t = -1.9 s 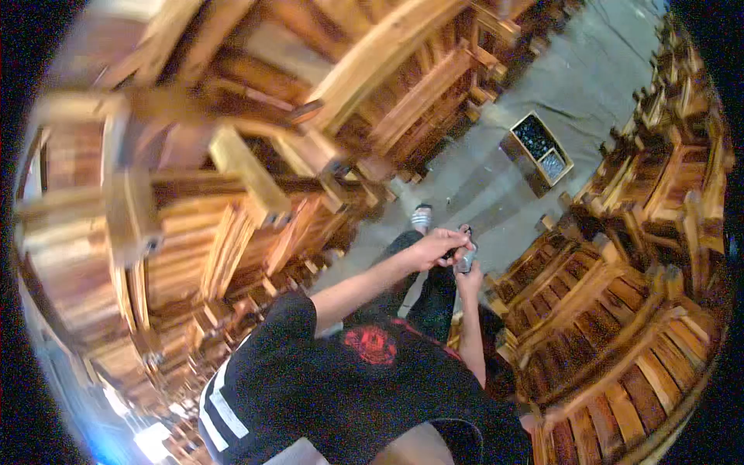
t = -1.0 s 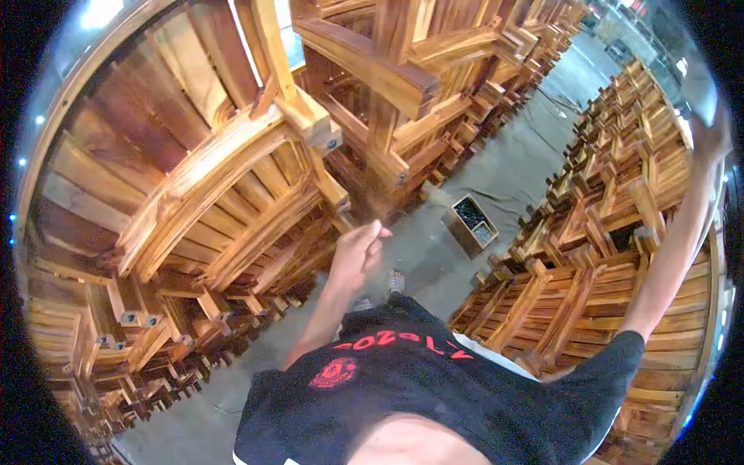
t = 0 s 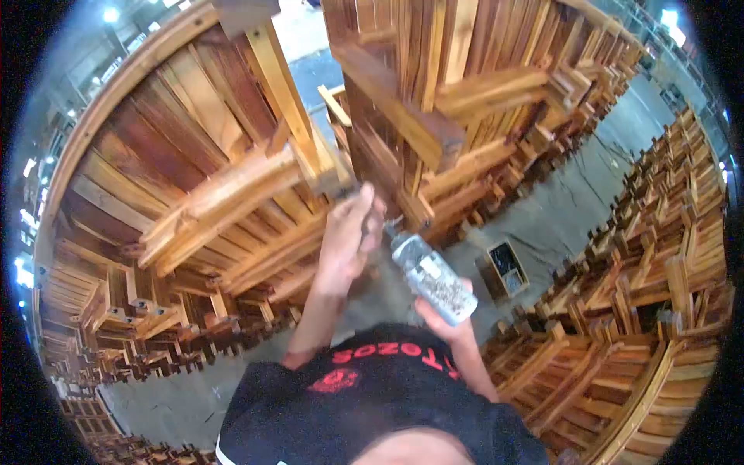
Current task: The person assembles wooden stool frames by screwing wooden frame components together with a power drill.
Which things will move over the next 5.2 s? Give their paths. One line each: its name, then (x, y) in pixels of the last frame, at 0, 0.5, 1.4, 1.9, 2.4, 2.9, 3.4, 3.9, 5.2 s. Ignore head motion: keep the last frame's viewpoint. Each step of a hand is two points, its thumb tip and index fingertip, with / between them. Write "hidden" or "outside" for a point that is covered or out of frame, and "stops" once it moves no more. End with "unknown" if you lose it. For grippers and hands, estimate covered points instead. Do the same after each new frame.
grey cordless power drill: (430, 277) (425, 263) (426, 274) (416, 286) (413, 288) (405, 277) (380, 265) stops
handful of black plastic foot pads: hidden hidden (335, 233) (332, 237) (333, 247) (325, 238) (322, 228) (319, 224) (255, 156)
left hand: (367, 187)/(378, 209) (366, 193)/(385, 199) (333, 211)/(347, 208) (327, 209)/(345, 214) (335, 215)/(351, 220) (328, 207)/(343, 208) (325, 193)/(343, 190) (323, 189)/(341, 185) (270, 136)/(274, 131)
right hand: (417, 305)/(420, 277) (411, 287)/(411, 270) (409, 296)/(405, 285) (405, 308)/(401, 295) (404, 309)/(400, 300) (396, 305)/(397, 288) (377, 288)/(382, 267) (372, 283)/(377, 263) (371, 283)/(379, 267)

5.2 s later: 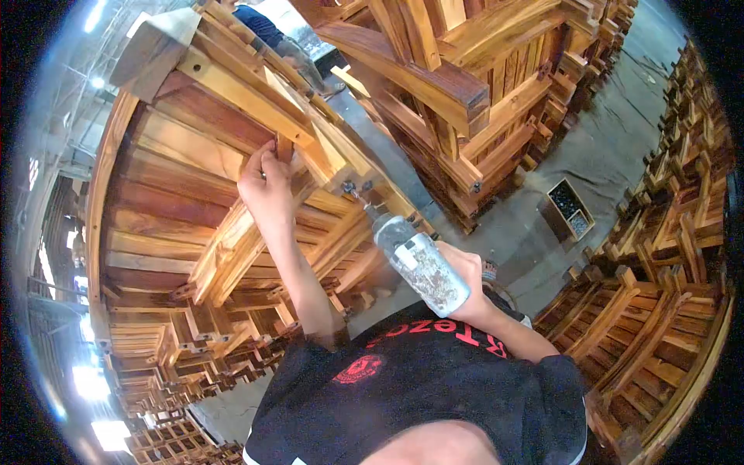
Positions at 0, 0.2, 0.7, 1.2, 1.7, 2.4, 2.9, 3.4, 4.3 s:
grey cordless power drill: (418, 263) (417, 264) (411, 262) (410, 255) (412, 253) (420, 256) (462, 264) (490, 272) (503, 252)
handful of black plastic foot pads: (263, 177) (264, 169) (266, 168) (261, 171) (264, 168) (293, 241) (390, 256) (408, 234) (429, 209)
left hand: (270, 153)/(274, 144) (268, 150)/(272, 142) (270, 152)/(275, 143) (267, 155)/(277, 146) (268, 157)/(275, 146) (280, 212)/(292, 200) (386, 233)/(404, 225) (400, 205)/(427, 202) (438, 184)/(449, 172)
right hand: (417, 281)/(422, 262) (416, 280)/(421, 259) (410, 278)/(416, 260) (412, 276)/(412, 255) (412, 275)/(410, 251) (418, 282)/(418, 252) (452, 293)/(453, 271) (477, 301)/(481, 275) (491, 283)/(497, 259)

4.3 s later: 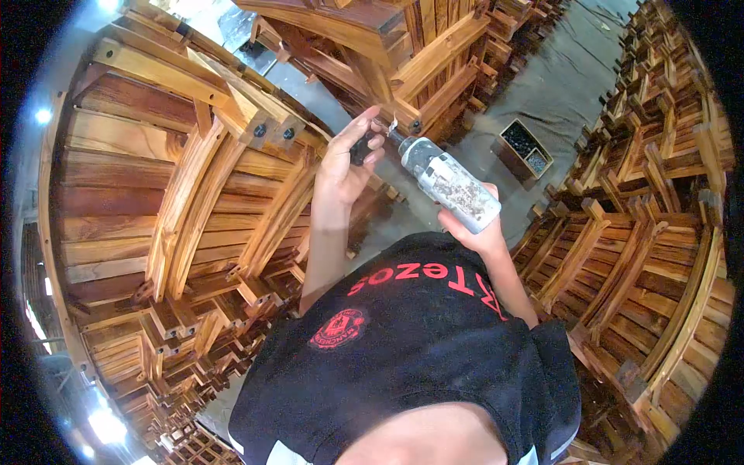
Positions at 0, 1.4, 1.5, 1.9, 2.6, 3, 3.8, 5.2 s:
grey cordless power drill: (449, 183) (462, 183) (464, 180) (475, 168) (475, 173) (475, 169) (474, 150) (477, 127)
handful of black plastic foot pads: (360, 149) (391, 133) (396, 131) (398, 120) (389, 111) (396, 119) (402, 108) hidden
round black foot pad: hidden hidden hidden hidden hidden hidden (413, 79) (400, 55)
left hand: (364, 120)/(377, 108) (391, 96)/(402, 110) (394, 95)/(407, 106) (395, 90)/(416, 91) (381, 75)/(402, 91) (396, 74)/(412, 88) (407, 60)/(423, 72) (340, 62)/(347, 51)
right hand: (441, 217)/(442, 191) (451, 216)/(454, 187) (452, 212)/(455, 185) (454, 200)/(456, 179) (460, 205)/(461, 181) (465, 195)/(465, 177) (465, 178)/(468, 152) (472, 154)/(468, 138)

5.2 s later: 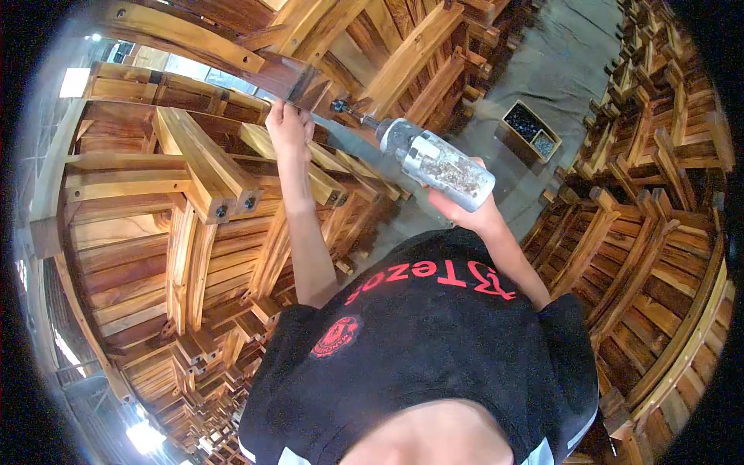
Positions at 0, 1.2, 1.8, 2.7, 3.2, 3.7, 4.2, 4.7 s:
grey cordless power drill: (435, 163) (428, 155) (432, 153) (467, 174) (450, 180) (431, 199) (446, 188) (453, 178)
handful of black plastic foot pads: hidden (318, 180) (347, 205) (399, 204) (383, 221) (366, 228) (330, 181) (335, 173)
left hand: (292, 103)/(298, 89) (315, 157)/(326, 142) (350, 186)/(365, 174) (402, 180)/(412, 172) (381, 205)/(394, 198) (362, 206)/(375, 198) (314, 149)/(334, 147) (330, 122)/(351, 130)
right hand: (432, 194)/(424, 179) (421, 190)/(414, 170) (424, 189)/(418, 177) (457, 210)/(451, 191) (441, 218)/(434, 191) (428, 234)/(420, 218) (437, 224)/(427, 208) (444, 215)/(437, 194)

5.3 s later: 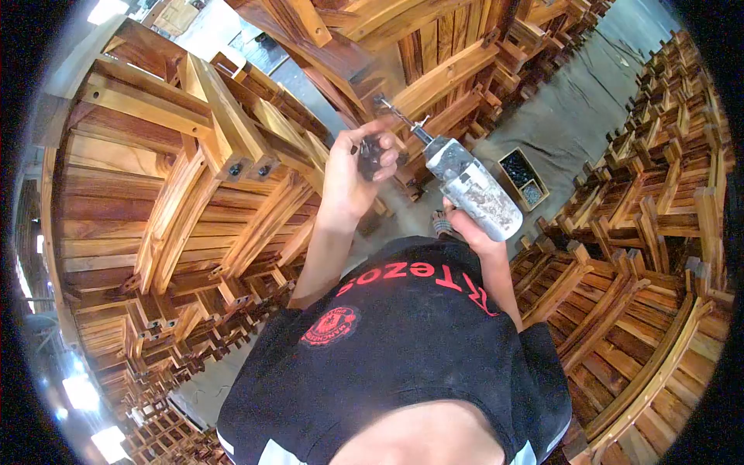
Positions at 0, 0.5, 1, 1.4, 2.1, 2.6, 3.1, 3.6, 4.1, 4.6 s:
grey cordless power drill: (471, 187) (465, 196) (458, 202) (455, 206) (453, 212) (457, 211) (468, 203) (464, 172) stops
handful of black plastic foot pads: (369, 157) (361, 157) (351, 167) (349, 171) (352, 173) (361, 175) (370, 164) (368, 149) (363, 150) hidden
left hand: (369, 124)/(389, 120) (361, 129)/(378, 121) (342, 134)/(366, 132) (343, 139)/(362, 131) (349, 135)/(374, 135) (363, 132)/(388, 142) (380, 114)/(405, 128) (379, 99)/(401, 88) (377, 100)/(397, 88) (321, 97)/(331, 82)
right hand: (448, 211)/(445, 198) (447, 222)/(446, 206) (443, 229)/(442, 215) (440, 236)/(437, 215) (443, 243)/(445, 215) (444, 243)/(453, 211) (454, 231)/(457, 207) (452, 201)/(455, 183) (446, 198)/(446, 186) (450, 196)/(448, 181)

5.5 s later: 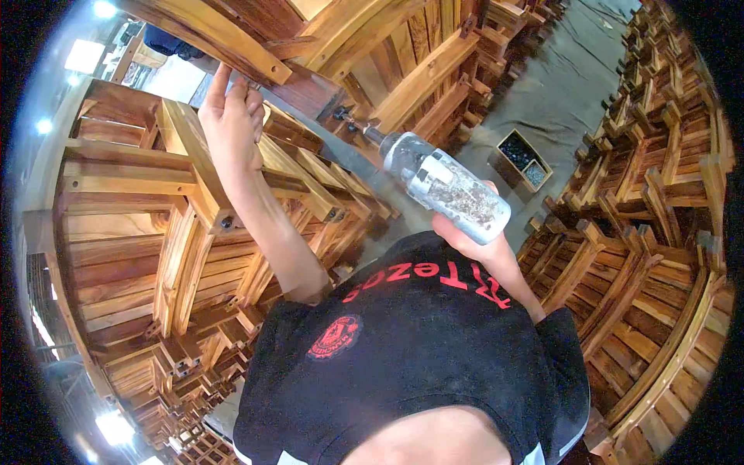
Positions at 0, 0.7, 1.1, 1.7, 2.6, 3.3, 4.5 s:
grey cordless power drill: (444, 187) (439, 186) (453, 194) (406, 250) (454, 224) (461, 221) (497, 204)
handful of black plastic foot pads: hidden hidden (301, 238) (322, 282) hidden hidden (410, 183)
left hand: (244, 78)/(236, 58) (247, 86)/(232, 62) (286, 202)/(309, 190) (311, 263)/(325, 254) (370, 238)/(384, 237) (330, 144)/(352, 165) (413, 153)/(427, 156)
right hand: (435, 221)/(428, 199) (429, 217)/(425, 199) (433, 226)/(431, 202) (403, 278)/(393, 270) (443, 256)/(434, 239) (451, 253)/(447, 226) (465, 225)/(473, 195)

